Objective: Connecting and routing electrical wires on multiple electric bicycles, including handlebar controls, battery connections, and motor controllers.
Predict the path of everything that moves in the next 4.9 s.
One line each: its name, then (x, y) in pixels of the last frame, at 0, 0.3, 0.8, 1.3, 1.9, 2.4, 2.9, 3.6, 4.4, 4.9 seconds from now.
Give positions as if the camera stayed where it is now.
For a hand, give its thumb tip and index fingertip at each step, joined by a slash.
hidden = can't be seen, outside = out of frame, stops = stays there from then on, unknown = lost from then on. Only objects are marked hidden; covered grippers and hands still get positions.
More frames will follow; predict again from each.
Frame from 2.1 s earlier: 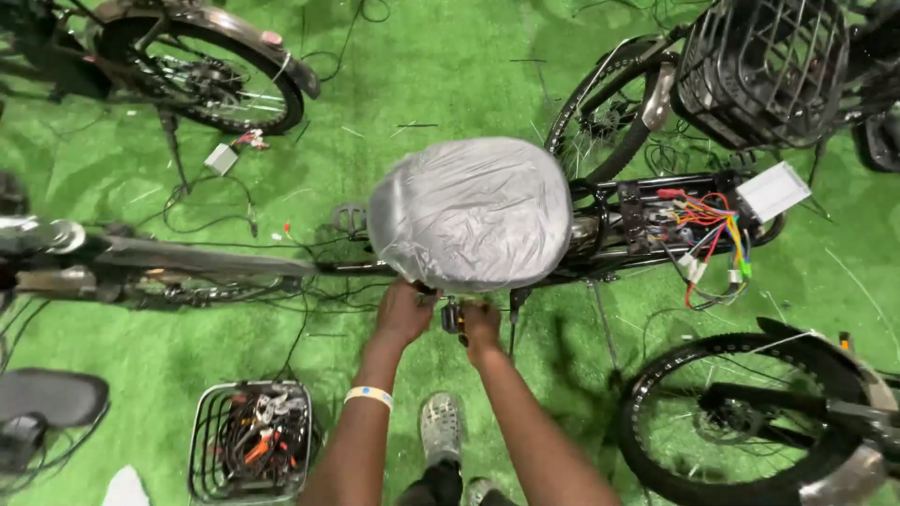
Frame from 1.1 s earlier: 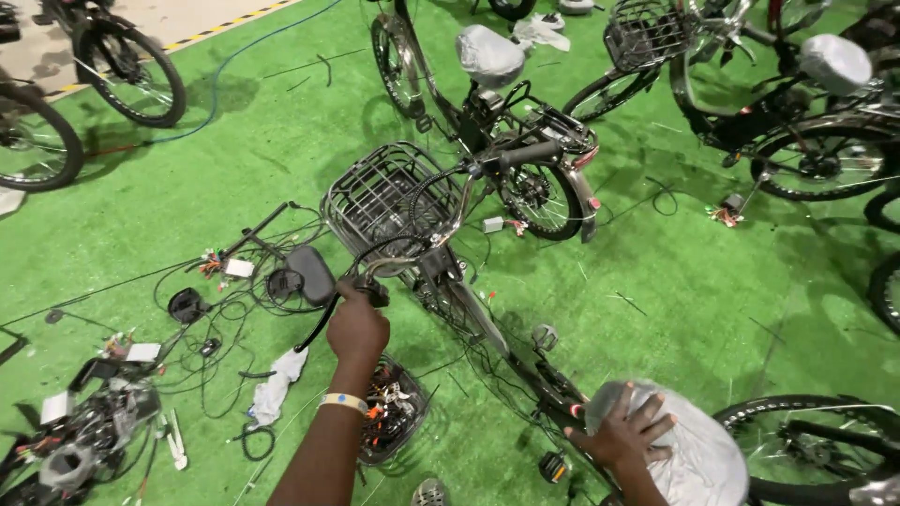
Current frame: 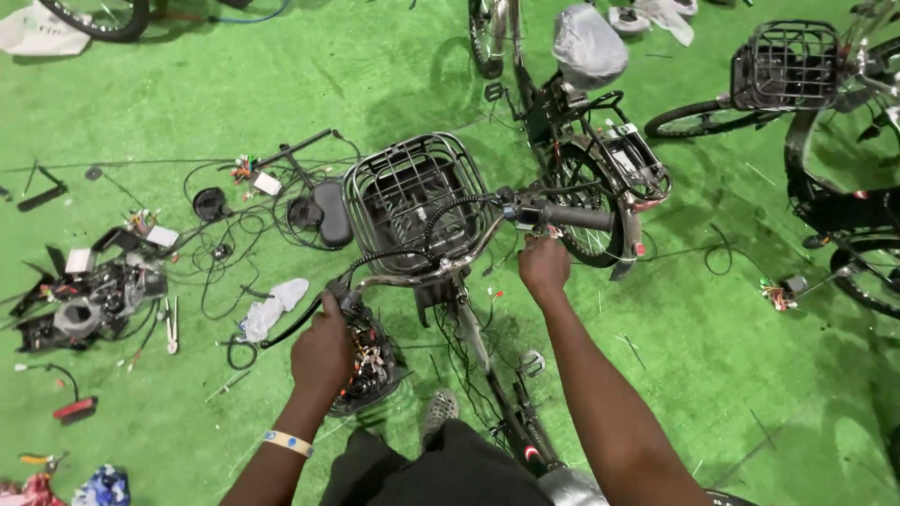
black electric bicycle with front basket and covered saddle: (485, 368) (486, 349) (483, 349) (478, 346) (471, 363) (458, 394) (450, 400) (463, 403) (468, 398) (471, 402)
left hand: (346, 335)/(321, 295) (353, 331)/(329, 298) (356, 335)/(331, 300) (363, 334)/(338, 302) (370, 320)/(334, 297) (347, 322)/(327, 301) (340, 320)/(320, 301) (343, 318)/(321, 298) (347, 321)/(328, 302) (352, 315)/(329, 298)
right hand: (532, 241)/(529, 252) (532, 237)/(535, 251) (532, 236)/(528, 251) (530, 243)/(528, 251) (542, 253)/(550, 261) (357, 354)/(374, 319) (334, 381)/(345, 354) (328, 371)/(356, 326) (336, 388)/(363, 331) (333, 378)/(367, 328)

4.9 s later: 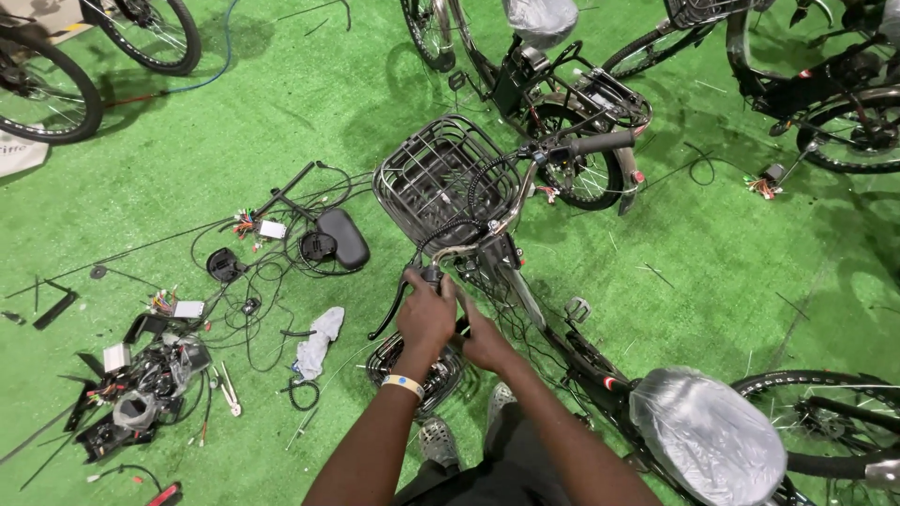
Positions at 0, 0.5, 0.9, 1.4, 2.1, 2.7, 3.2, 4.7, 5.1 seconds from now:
black wire basket of tools and cable wrap: (429, 372) (429, 372) (429, 372) (305, 329) (324, 336) (278, 350) outside outside outside
black electric bicycle with front basket and covered saddle: (551, 335) (543, 336) (535, 345) (658, 330) stops
left hand: (445, 276)/(414, 272) (437, 289)/(400, 279) (407, 344)/(400, 327) (415, 413)/(411, 413) (388, 389)/(378, 396) (356, 408)/(349, 410) (160, 432)/(160, 454) outside outside
right hand: (446, 334)/(456, 286) (460, 352)/(470, 327) (445, 404)/(445, 394) (429, 367)/(432, 360) (433, 368)/(444, 364) (416, 375)/(429, 376) (306, 378)/(312, 374) outside outside

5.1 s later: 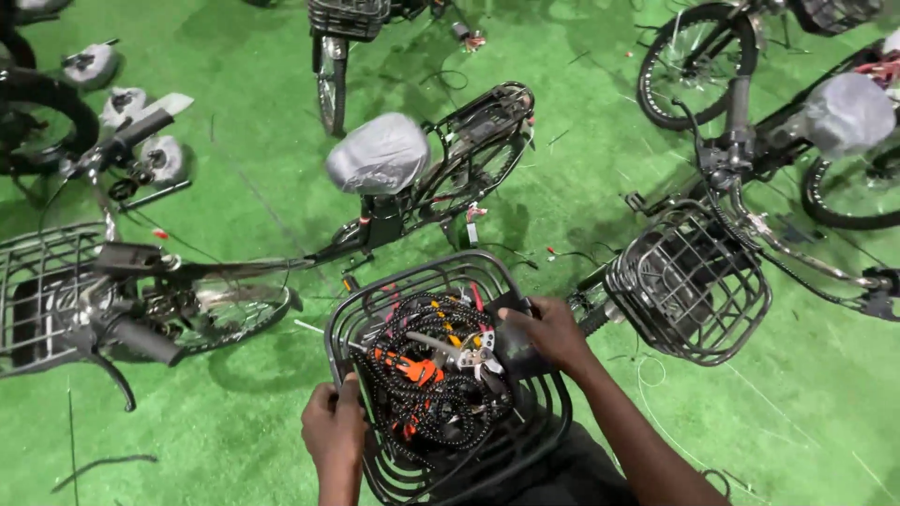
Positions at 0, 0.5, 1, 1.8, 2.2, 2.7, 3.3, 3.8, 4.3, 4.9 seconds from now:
black wire basket of tools and cable wrap: (447, 377) (495, 274) (521, 135) (606, 10) (656, 21) (733, 34) (632, 126) (559, 199) (548, 227) (537, 226)
left hand: (347, 379)/(357, 401) (415, 214)/(418, 234) (471, 44)/(468, 58) outside outside outside (693, 82)/(698, 77) (611, 167)/(615, 167) (594, 192)/(597, 194) (685, 116)/(691, 129)
right hand: (507, 317)/(506, 317) (566, 203)/(565, 212) (607, 46)/(608, 54) outside outside outside/(804, 14) (686, 105)/(668, 108) (580, 197)/(566, 201) (559, 224)/(548, 227) (676, 127)/(672, 138)

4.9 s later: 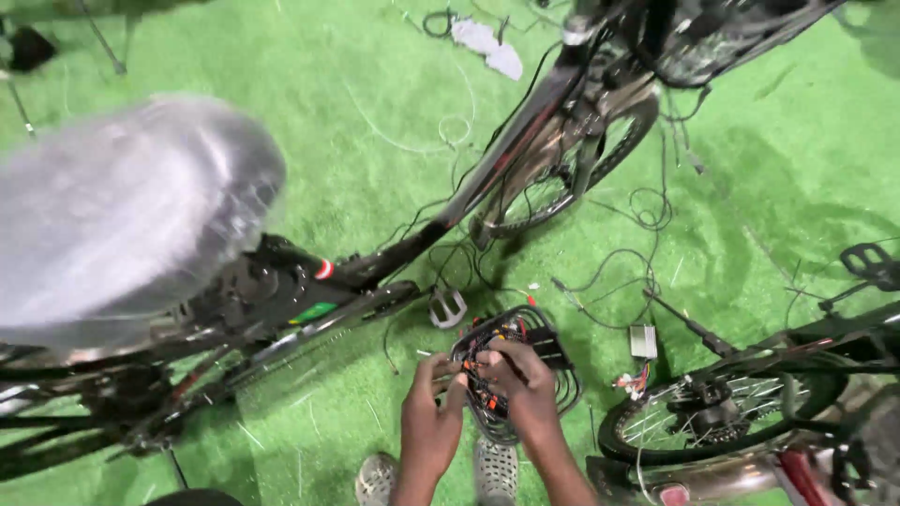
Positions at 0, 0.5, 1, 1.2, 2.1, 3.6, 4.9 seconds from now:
black electric bicycle with front basket and covered saddle: (387, 264) (387, 264) (432, 236) (446, 210) (435, 175) (429, 216) hidden
thin black bicycle cables: hidden hidden hidden hidden hidden (570, 138) (552, 206)
left hand: (462, 387)/(448, 357) (245, 240)/(155, 138) (279, 232)/(193, 133) (279, 223)/(194, 129) (287, 226)/(196, 128) (264, 233)/(189, 150) unknown
right hand: (495, 360)/(492, 346) (356, 285)/(376, 236) outside outside outside (555, 126)/(576, 116) (529, 209)/(542, 203)

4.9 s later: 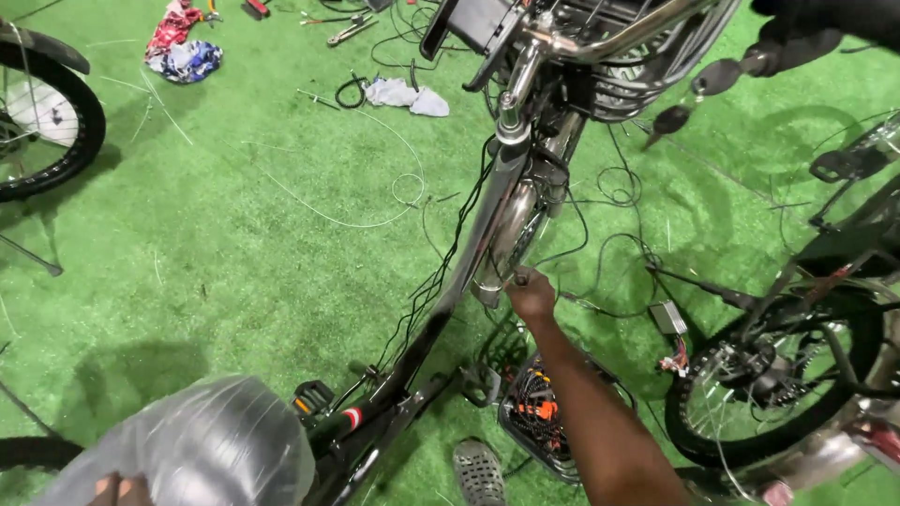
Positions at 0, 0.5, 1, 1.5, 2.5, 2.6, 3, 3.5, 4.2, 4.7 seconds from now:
thin black bicycle cables: (532, 270) (552, 288) (541, 365) (566, 395) (511, 460) (507, 462) (530, 420) (529, 356) (591, 362) (512, 428)
right hand: (512, 283)/(521, 269) (541, 290)/(537, 292) (534, 384)/(524, 380) (556, 407)/(550, 399) (528, 476)/(538, 490) (530, 453)/(547, 478) (541, 389)/(542, 385) (521, 368)/(521, 363) (591, 383)/(589, 386) (521, 429)/(520, 418)

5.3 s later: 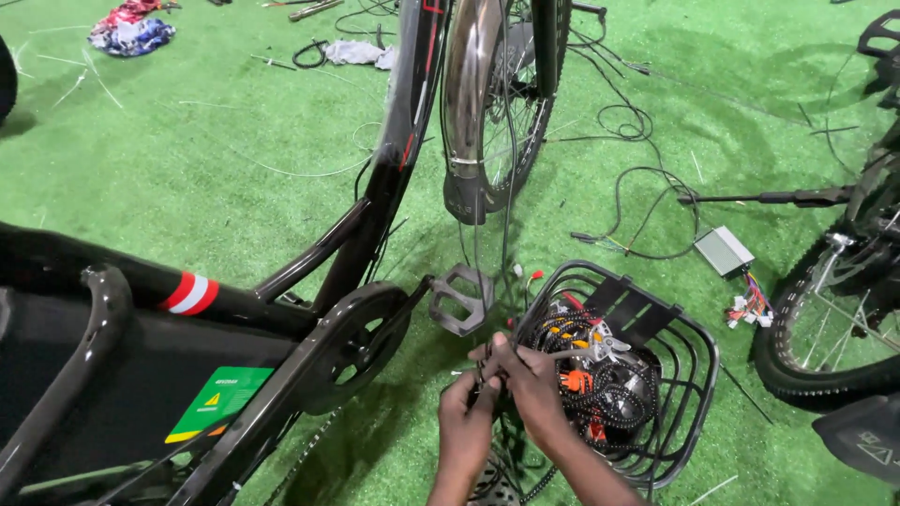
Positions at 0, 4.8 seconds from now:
thin black bicycle cables: (495, 337) outside

